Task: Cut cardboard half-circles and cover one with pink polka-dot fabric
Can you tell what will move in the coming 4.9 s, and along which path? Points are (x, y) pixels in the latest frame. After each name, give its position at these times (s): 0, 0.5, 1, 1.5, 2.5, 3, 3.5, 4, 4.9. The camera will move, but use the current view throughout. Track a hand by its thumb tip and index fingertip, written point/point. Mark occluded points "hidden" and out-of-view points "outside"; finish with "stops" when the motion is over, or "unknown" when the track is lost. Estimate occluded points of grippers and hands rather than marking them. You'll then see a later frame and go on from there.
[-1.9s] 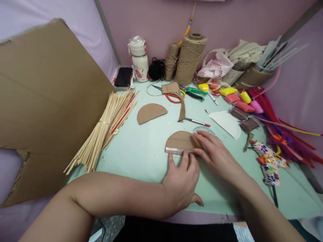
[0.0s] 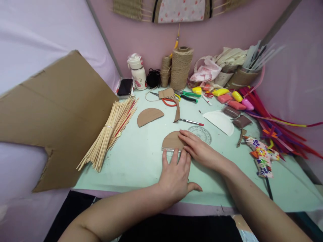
left hand: (206, 185)/(189, 153) (202, 182)/(189, 153) (204, 185)/(187, 152) (202, 183)/(185, 151) (201, 181)/(184, 150) (199, 177)/(186, 150) (198, 177)/(186, 150) (200, 180)/(186, 152) (199, 182)/(186, 155)
right hand: (185, 145)/(176, 135) (195, 157)/(187, 140) (194, 157)/(187, 139) (193, 157)/(186, 140) (198, 156)/(189, 139) (202, 157)/(189, 139) (214, 159)/(204, 149) (208, 158)/(199, 151) (206, 158)/(196, 148)

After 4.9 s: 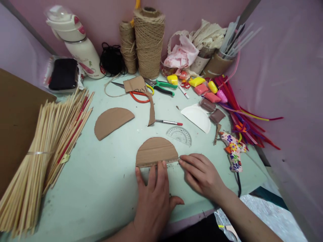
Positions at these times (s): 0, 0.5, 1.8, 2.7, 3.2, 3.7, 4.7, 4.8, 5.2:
red and silver pen: (169, 122) (169, 122) (169, 122) (168, 122) (187, 124) (207, 150) (196, 171) stops
left hand: (182, 196)/(166, 166) (183, 197)/(165, 165) (184, 204)/(160, 167) (181, 199)/(160, 165) (182, 199)/(160, 165) (183, 198)/(161, 166) (184, 201)/(161, 166) (184, 202)/(161, 167) (183, 203)/(161, 170)
right hand: (187, 170)/(177, 162) (187, 170)/(178, 163) (187, 170)/(178, 164) (170, 123)/(171, 119) (190, 128)/(184, 123) (201, 150)/(198, 141) (191, 167)/(181, 163) stops

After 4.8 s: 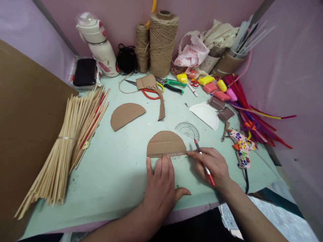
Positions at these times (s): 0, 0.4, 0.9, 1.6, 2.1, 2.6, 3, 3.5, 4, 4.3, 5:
red and silver pen: (204, 163) (204, 163) (207, 161) (186, 139) (183, 140) (182, 140) (182, 140) (182, 141) (182, 141) (182, 141) (196, 139)
right hand: (199, 159)/(189, 153) (198, 159)/(189, 153) (201, 158)/(192, 151) (175, 143)/(176, 148) (173, 144)/(173, 150) (173, 145)/(172, 150) (172, 145)/(172, 151) (172, 146)/(172, 152) (172, 146)/(172, 151) (172, 146)/(172, 151) (182, 142)/(179, 143)

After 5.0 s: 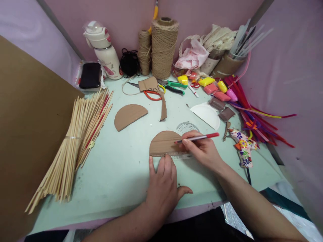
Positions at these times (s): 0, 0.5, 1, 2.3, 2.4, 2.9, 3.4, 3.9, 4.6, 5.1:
clear plastic ruler: (172, 157) (172, 157) (185, 177) (174, 155) (174, 156) (174, 155) (174, 155) (174, 155) (190, 155) (189, 154)
red and silver pen: (197, 138) (202, 160) (224, 170) (203, 160) stops
left hand: (193, 189)/(173, 161) (191, 185)/(173, 158) (171, 183)/(168, 171) (174, 167)/(171, 155) (174, 167)/(171, 155) (174, 167)/(171, 155) (175, 166)/(171, 154) (178, 168)/(171, 155) (202, 186)/(187, 155) (203, 186)/(186, 155)
right hand: (184, 140)/(181, 142) (194, 160)/(192, 158) (209, 171)/(213, 169) (196, 158)/(193, 160) (196, 158)/(193, 159) (197, 157)/(191, 158) (198, 157)/(190, 156) (199, 157)/(188, 151) (198, 157)/(189, 153) (197, 157)/(190, 158)

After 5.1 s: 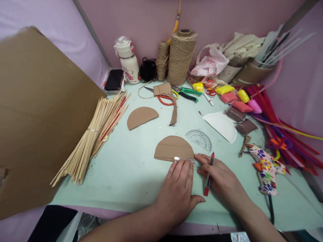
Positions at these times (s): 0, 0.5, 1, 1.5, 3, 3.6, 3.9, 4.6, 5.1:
red and silver pen: (209, 174) (209, 175) (209, 175) (208, 175) (212, 169) (209, 165) (209, 165) (210, 167) (213, 170)
left hand: (207, 202)/(192, 164) (208, 202)/(193, 164) (208, 201)/(192, 164) (207, 201)/(192, 164) (205, 198)/(192, 165) (205, 198)/(193, 165) (206, 199)/(192, 165) (206, 198)/(193, 165) (193, 188)/(186, 161)
right hand: (204, 169)/(196, 167) (205, 169)/(194, 163) (205, 168)/(195, 166) (205, 170)/(196, 166) (202, 169)/(204, 167) (203, 168)/(200, 162) (203, 169)/(199, 162) (204, 170)/(198, 164) (206, 172)/(203, 170)

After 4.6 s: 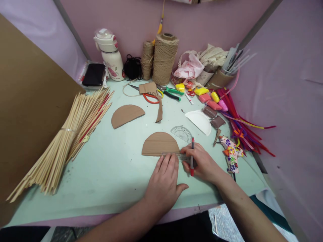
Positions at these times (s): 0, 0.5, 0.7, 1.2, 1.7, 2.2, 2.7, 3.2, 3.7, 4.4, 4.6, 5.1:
clear plastic ruler: (181, 157) (182, 160) (181, 161) (188, 163) (177, 157) (174, 157) stops
red and silver pen: (192, 157) (194, 159) (197, 161) (209, 167) (199, 162) (192, 162) stops
brown cardboard half-circle: (160, 144) (160, 144) (162, 145) (157, 137) (146, 140) (151, 152) stops
left hand: (189, 185)/(178, 158) (179, 177)/(172, 154) (158, 143)/(159, 132) (163, 135)/(159, 131) (145, 146)/(137, 133) (151, 157)/(143, 142) stops
right hand: (187, 161)/(182, 155) (189, 162)/(187, 160) (190, 164)/(190, 164) (196, 168)/(201, 168) (186, 162)/(192, 164) (180, 162)/(185, 164) stops

